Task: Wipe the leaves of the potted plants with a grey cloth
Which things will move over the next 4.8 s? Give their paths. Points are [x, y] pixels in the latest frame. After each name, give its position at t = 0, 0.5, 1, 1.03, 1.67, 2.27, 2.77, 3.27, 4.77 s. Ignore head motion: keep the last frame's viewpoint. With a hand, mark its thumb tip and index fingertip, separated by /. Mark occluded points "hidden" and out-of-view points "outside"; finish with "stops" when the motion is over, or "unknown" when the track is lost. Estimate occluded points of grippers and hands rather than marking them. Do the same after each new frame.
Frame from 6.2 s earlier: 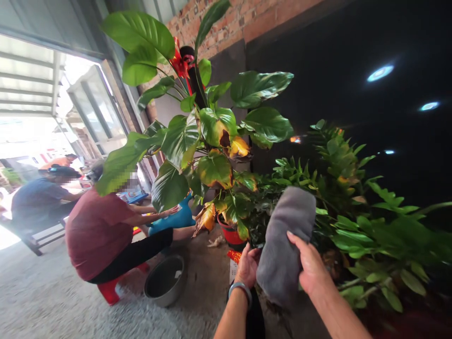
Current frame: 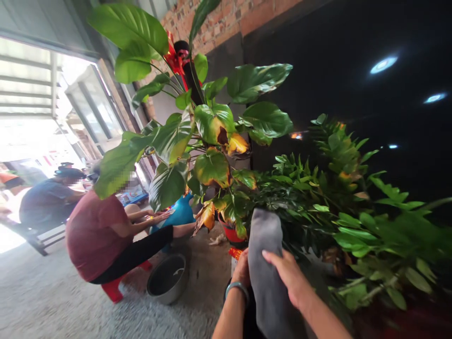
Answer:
grey cloth: [267, 271] [264, 267] [280, 237] [282, 246] [288, 287] [285, 301] [276, 269] [293, 269] [288, 276]
right hand: [261, 251]/[261, 251] [258, 246]/[259, 248] [279, 228]/[280, 230] [280, 233]/[281, 236] [283, 310]/[277, 296] [382, 232]/[384, 240] [330, 247]/[333, 258] [328, 243]/[330, 246] [328, 251]/[332, 254]

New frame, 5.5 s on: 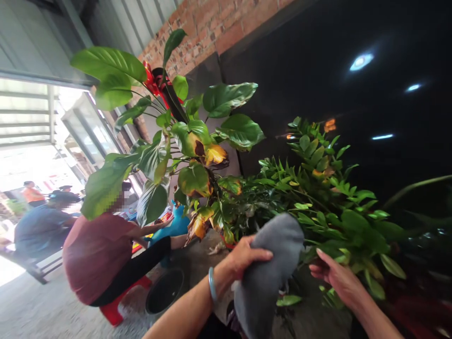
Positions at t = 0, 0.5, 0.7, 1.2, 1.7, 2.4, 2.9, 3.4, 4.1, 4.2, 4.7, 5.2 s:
grey cloth: [268, 270] [268, 279] [256, 229] [259, 232] [256, 242] [258, 238] [231, 234] [225, 235] [230, 247] [242, 273] [254, 228] [261, 219]
left hand: [273, 260]/[273, 249] [272, 274]/[272, 260] [255, 219]/[253, 213] [258, 227]/[256, 218] [257, 239]/[257, 229] [260, 235]/[260, 226] [229, 213]/[229, 216] [216, 211]/[219, 215] [227, 228]/[224, 231] [245, 250]/[242, 253] [253, 217]/[249, 217] [261, 206]/[257, 204]
right hand: [309, 251]/[317, 255] [310, 251]/[319, 255] [312, 249]/[320, 251] [311, 250]/[320, 252] [314, 250]/[322, 253] [312, 251]/[321, 252] [313, 250]/[321, 254] [314, 251]/[322, 253] stops

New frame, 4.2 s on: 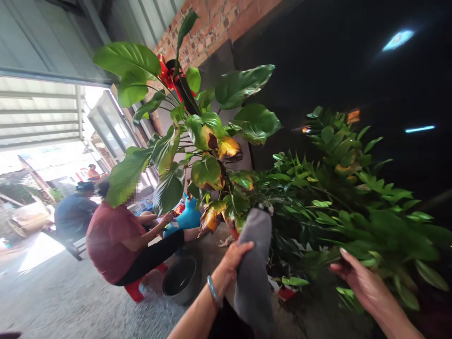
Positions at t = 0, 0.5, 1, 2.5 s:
grey cloth: [254, 266] [268, 223] [276, 214] [274, 237]
left hand: [258, 244]/[255, 247] [267, 211]/[263, 211] [277, 200]/[272, 199] [271, 232]/[273, 225]

